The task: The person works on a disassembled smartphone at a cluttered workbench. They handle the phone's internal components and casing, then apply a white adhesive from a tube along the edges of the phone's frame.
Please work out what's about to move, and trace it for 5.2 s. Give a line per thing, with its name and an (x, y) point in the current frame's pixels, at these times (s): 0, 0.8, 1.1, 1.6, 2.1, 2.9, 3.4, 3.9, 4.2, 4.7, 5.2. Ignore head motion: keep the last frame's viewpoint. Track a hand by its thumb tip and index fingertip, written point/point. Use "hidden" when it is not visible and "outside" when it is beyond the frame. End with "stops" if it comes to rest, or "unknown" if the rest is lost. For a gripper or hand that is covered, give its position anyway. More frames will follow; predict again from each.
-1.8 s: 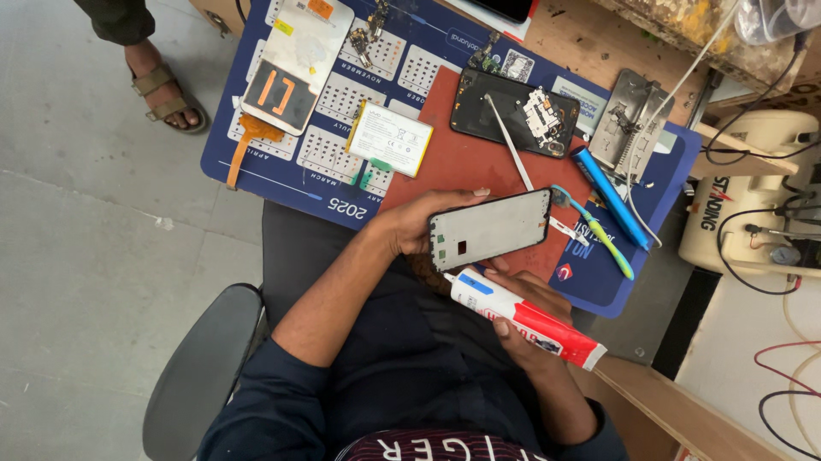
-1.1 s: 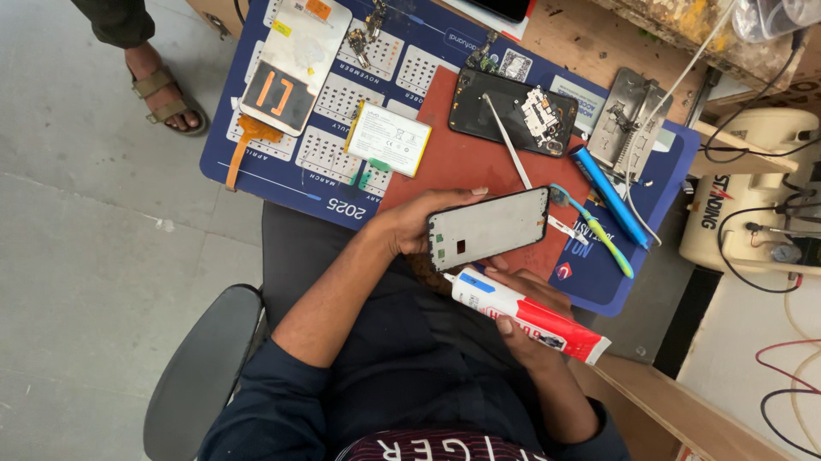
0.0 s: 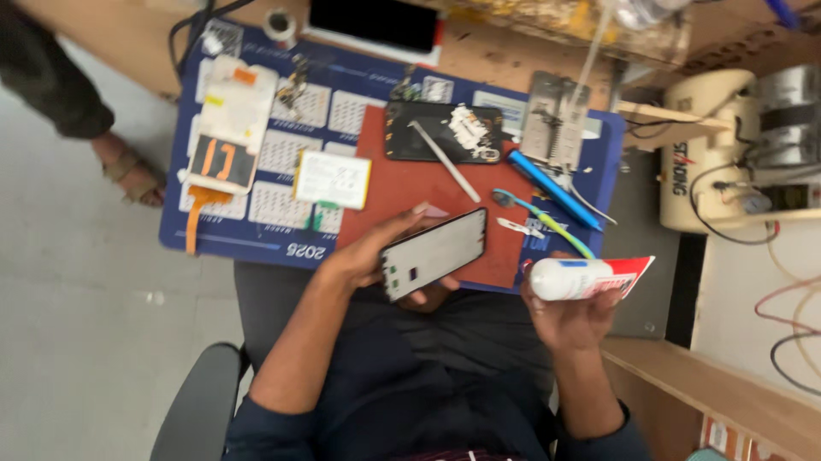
phone frame with grey backing plate: (435, 254) (424, 215) (441, 205) (438, 211) (439, 213) (441, 212) (440, 216) (440, 215) (439, 216) (436, 213) (428, 216)
red and white adhesive tube: (588, 278) (611, 282) (589, 276) (595, 273) (601, 249) (626, 254) (627, 242) (601, 261) (602, 278) (587, 297) (492, 257)
left hand: (415, 202)/(459, 225) (344, 177)/(371, 151) (377, 209)/(405, 149) (371, 190)/(416, 152) (369, 192)/(417, 156) (372, 190)/(419, 157) (372, 189)/(423, 159) (371, 187)/(425, 158) (370, 186)/(424, 159) (365, 186)/(421, 156) (343, 182)/(424, 154)
right hand: (618, 299)/(558, 263) (578, 267)/(581, 256) (553, 264)/(559, 257) (554, 272)/(569, 252) (568, 245)/(568, 252) (588, 268)/(585, 240) (627, 255)/(593, 236) (566, 253)/(585, 238) (565, 266)/(580, 255) (552, 285)/(571, 267) (470, 265)/(475, 223)

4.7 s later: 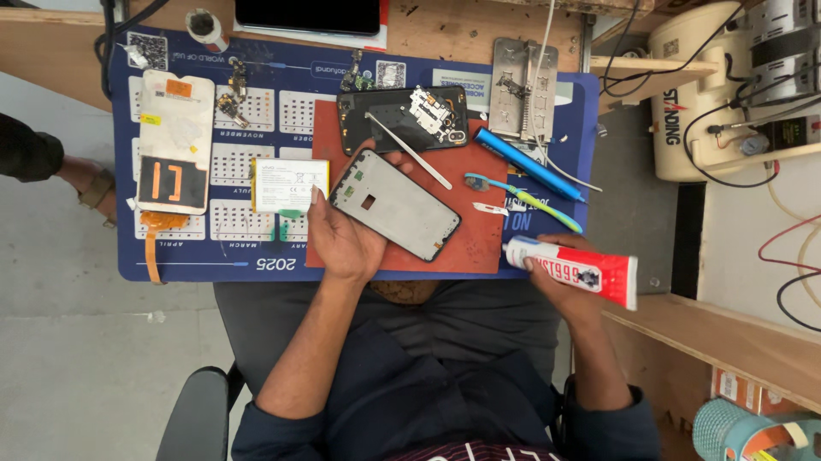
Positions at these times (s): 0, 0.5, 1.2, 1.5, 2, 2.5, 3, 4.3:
phone frame with grey backing plate: (394, 205) (385, 209) (377, 213) stops
red and white adhesive tube: (570, 268) (460, 242) (428, 235) (428, 235) (430, 234) (431, 234) (435, 234) (448, 241)
left hand: (312, 188)/(370, 147) (290, 186)/(373, 144) (281, 194)/(369, 149) stops
right hand: (533, 260)/(550, 239) (436, 254)/(440, 209) (397, 247)/(403, 200) (397, 246)/(402, 201) (399, 246)/(404, 201) (400, 246)/(405, 201) (405, 243)/(407, 202) (419, 247)/(419, 210)

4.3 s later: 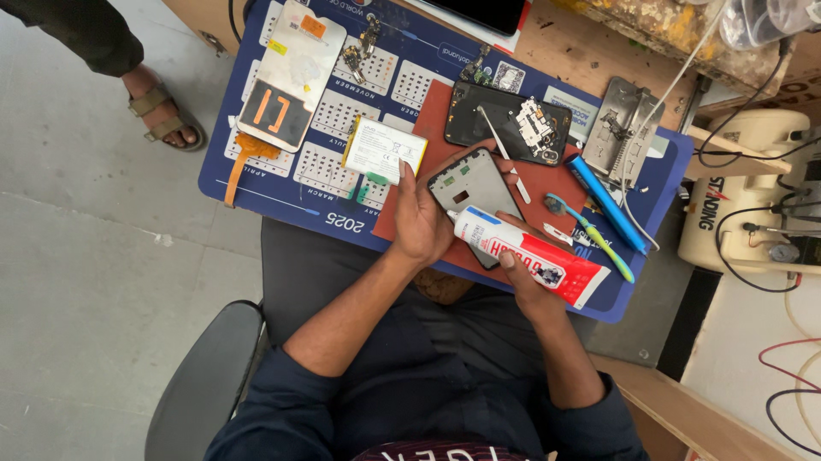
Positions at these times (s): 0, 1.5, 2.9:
red and white adhesive tube: (527, 254) (539, 271) (548, 290)
left hand: (396, 157)/(488, 147) (457, 184)/(494, 144) unknown
right hand: (501, 250)/(504, 215) (513, 265)/(515, 234) (522, 284)/(523, 256)

